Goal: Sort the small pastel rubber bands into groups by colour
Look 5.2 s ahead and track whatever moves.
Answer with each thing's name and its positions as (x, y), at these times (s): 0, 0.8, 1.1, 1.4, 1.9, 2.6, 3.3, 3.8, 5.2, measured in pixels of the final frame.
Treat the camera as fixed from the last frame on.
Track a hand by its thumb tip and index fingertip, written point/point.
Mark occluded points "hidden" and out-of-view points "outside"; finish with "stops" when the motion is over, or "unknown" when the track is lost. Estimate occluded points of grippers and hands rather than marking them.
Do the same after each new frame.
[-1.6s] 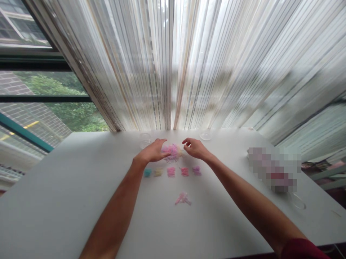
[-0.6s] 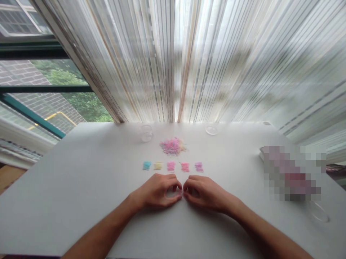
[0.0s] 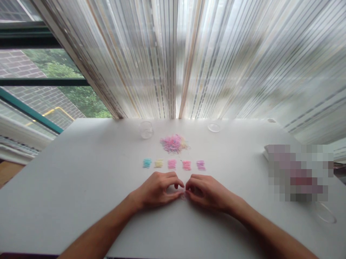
pale yellow band: hidden hidden (181, 188) (179, 185) (158, 163) (158, 166) (158, 169) (158, 168) hidden
left hand: (181, 193)/(183, 190) (179, 187)/(181, 188) (179, 187)/(181, 188) (174, 184)/(177, 187) (154, 163)/(155, 163) (151, 167)/(154, 168) (152, 170)/(154, 172) (153, 169)/(154, 170) (174, 192)/(175, 192)
right hand: (190, 193)/(188, 194) (189, 189)/(187, 191) (188, 188)/(187, 190) (189, 186)/(187, 189) (188, 185)/(186, 189) (187, 185)/(186, 188) (188, 185)/(187, 188) (188, 185)/(186, 189) (190, 189)/(186, 191)

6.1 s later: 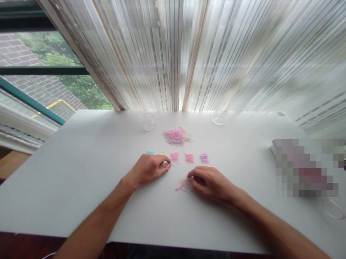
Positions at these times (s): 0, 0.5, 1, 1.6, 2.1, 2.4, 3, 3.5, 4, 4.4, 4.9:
left hand: (168, 164)/(169, 164) (166, 165)/(167, 166) (155, 160)/(155, 162) (155, 160)/(155, 161) (179, 186)/(183, 182) (180, 185)/(183, 184) (179, 184)/(181, 184) (179, 183)/(181, 183) (178, 182)/(180, 182) (178, 176)/(182, 176) (180, 187)/(185, 179)
right hand: (193, 180)/(189, 182) (192, 179)/(188, 182) (192, 179)/(189, 182) (193, 179)/(189, 182) (194, 184)/(190, 185) (192, 184)/(190, 186) (192, 181)/(187, 182) (192, 183)/(187, 184) (191, 184)/(188, 185) (191, 182)/(189, 183) (191, 187)/(190, 189)

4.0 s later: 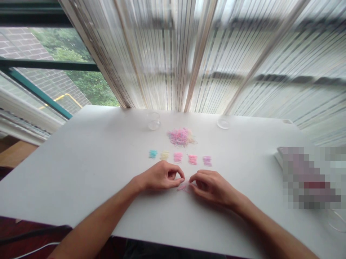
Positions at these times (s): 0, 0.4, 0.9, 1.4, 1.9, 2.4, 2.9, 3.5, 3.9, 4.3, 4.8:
pale yellow band: hidden hidden hidden hidden hidden hidden hidden (183, 184) (179, 178) (176, 175) (158, 158)
left hand: (180, 182)/(182, 183) (181, 176)/(185, 176) (182, 187)/(187, 179) (181, 187)/(183, 186) (183, 189)/(185, 185) (182, 186)/(184, 187) (183, 188)/(185, 188) (181, 187)/(182, 188) (177, 180)/(178, 182) (173, 176)/(175, 177) (156, 159)/(157, 161)
right hand: (193, 185)/(190, 185) (193, 183)/(191, 184) (193, 188)/(192, 189) (193, 188)/(191, 188) (193, 189)/(190, 190) (193, 189)/(190, 190) (193, 190)/(188, 186) (195, 188)/(190, 188) (193, 189)/(188, 181) (190, 191)/(183, 183) (195, 190)/(189, 186)

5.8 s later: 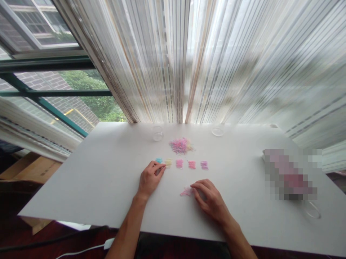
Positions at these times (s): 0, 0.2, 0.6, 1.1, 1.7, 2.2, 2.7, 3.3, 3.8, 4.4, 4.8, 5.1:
left hand: (164, 167)/(166, 166) (164, 167)/(166, 165) (165, 169)/(166, 168) (166, 170)/(167, 168) (173, 181)/(174, 178) (182, 193)/(182, 193) (185, 196)/(186, 197) (185, 196)/(186, 196) (181, 192)/(183, 192) (185, 195)/(185, 194) stops
right hand: (195, 189)/(191, 188) (195, 189)/(191, 188) (195, 189)/(190, 188) (196, 189)/(191, 188) (198, 188)/(192, 185) (197, 193)/(192, 188) (193, 197)/(188, 194) (194, 196)/(190, 194) (196, 193)/(194, 193) (193, 196)/(190, 192) stops

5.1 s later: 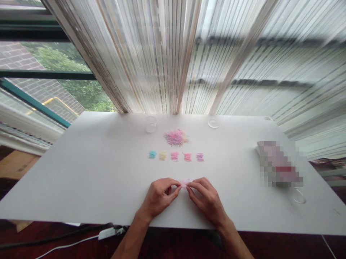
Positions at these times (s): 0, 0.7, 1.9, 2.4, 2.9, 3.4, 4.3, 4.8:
coral pink band: hidden (186, 185) (190, 159) (189, 159) (187, 161) hidden hidden hidden
right hand: (190, 188)/(186, 187) (190, 188)/(186, 187) (194, 160)/(191, 160) (194, 161)/(190, 159) (193, 169)/(190, 167) (191, 185)/(189, 186) stops

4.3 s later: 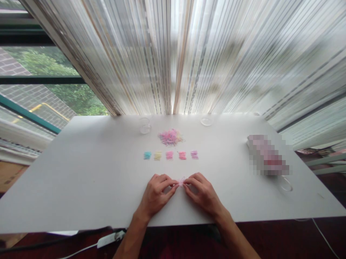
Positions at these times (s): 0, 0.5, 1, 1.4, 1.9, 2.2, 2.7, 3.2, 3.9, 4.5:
pink band: hidden hidden hidden hidden hidden hidden (177, 182) (169, 157) (181, 156) hidden
left hand: (176, 185)/(178, 186) (175, 184)/(178, 185) (175, 184)/(178, 185) (174, 184)/(177, 184) (174, 184)/(176, 184) (174, 184)/(176, 186) (174, 184)/(176, 185) (167, 158)/(168, 158) (179, 159)/(180, 157) (173, 167)/(176, 165)

